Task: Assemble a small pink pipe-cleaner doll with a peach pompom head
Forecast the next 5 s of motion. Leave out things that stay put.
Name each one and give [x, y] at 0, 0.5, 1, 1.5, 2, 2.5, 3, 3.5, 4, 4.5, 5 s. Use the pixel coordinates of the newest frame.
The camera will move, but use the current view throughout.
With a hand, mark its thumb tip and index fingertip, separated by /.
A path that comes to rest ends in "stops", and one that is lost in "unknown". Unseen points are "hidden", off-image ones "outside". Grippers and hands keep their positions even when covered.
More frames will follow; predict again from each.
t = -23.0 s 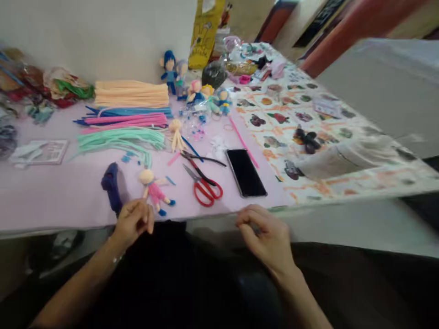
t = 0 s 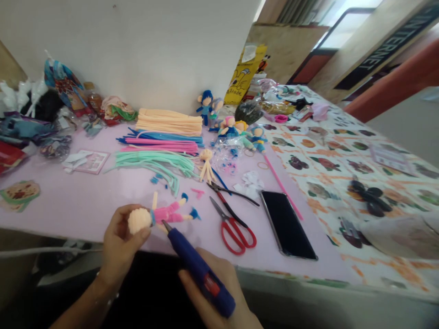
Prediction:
pink pipe-cleaner doll with peach head: [162, 215] [165, 217] [163, 216] [160, 215] [164, 217] [159, 215] [161, 216] [160, 217] [161, 213] [109, 246] [98, 256]
dark blue hot glue gun: [200, 271] [199, 273] [200, 275] [202, 271] [199, 275] [205, 264] [202, 268] [208, 259] [204, 249] [150, 183] [84, 165]
left hand: [148, 224]/[137, 208] [152, 227]/[141, 210] [150, 225]/[139, 208] [148, 225]/[136, 207] [150, 226]/[140, 208] [145, 220]/[136, 205] [148, 223]/[139, 208] [147, 222]/[138, 207] [148, 219]/[140, 206] [87, 254]/[83, 235] [62, 268]/[80, 237]
right hand: [185, 268]/[197, 284] [184, 271]/[197, 287] [185, 271]/[198, 287] [185, 268]/[198, 285] [183, 272]/[198, 289] [188, 265]/[199, 280] [185, 269]/[197, 284] [188, 266]/[195, 276] [187, 262]/[183, 263] [144, 193]/[144, 188] [76, 173]/[86, 173]

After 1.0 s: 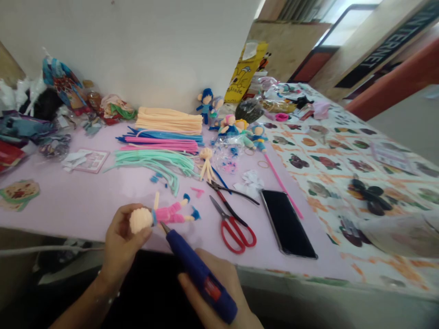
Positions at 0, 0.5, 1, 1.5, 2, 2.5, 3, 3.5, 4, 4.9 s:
pink pipe-cleaner doll with peach head: [163, 215] [160, 214] [163, 216] [158, 214] [161, 215] [160, 216] [161, 212] [109, 245] [97, 255] [121, 247]
dark blue hot glue gun: [200, 274] [201, 270] [199, 274] [205, 263] [202, 267] [207, 258] [203, 248] [149, 182] [83, 164] [79, 169]
left hand: [150, 224]/[139, 207] [148, 224]/[136, 207] [150, 225]/[139, 207] [145, 219]/[136, 204] [148, 222]/[138, 207] [147, 221]/[137, 206] [147, 219]/[139, 205] [86, 253]/[83, 234] [61, 268]/[79, 236] [98, 248]/[101, 228]
right hand: [184, 270]/[198, 286] [184, 267]/[198, 284] [183, 271]/[197, 288] [187, 264]/[199, 279] [185, 268]/[196, 283] [188, 265]/[195, 275] [187, 261]/[183, 262] [143, 192]/[143, 187] [75, 172]/[86, 172] [115, 181]/[119, 173]

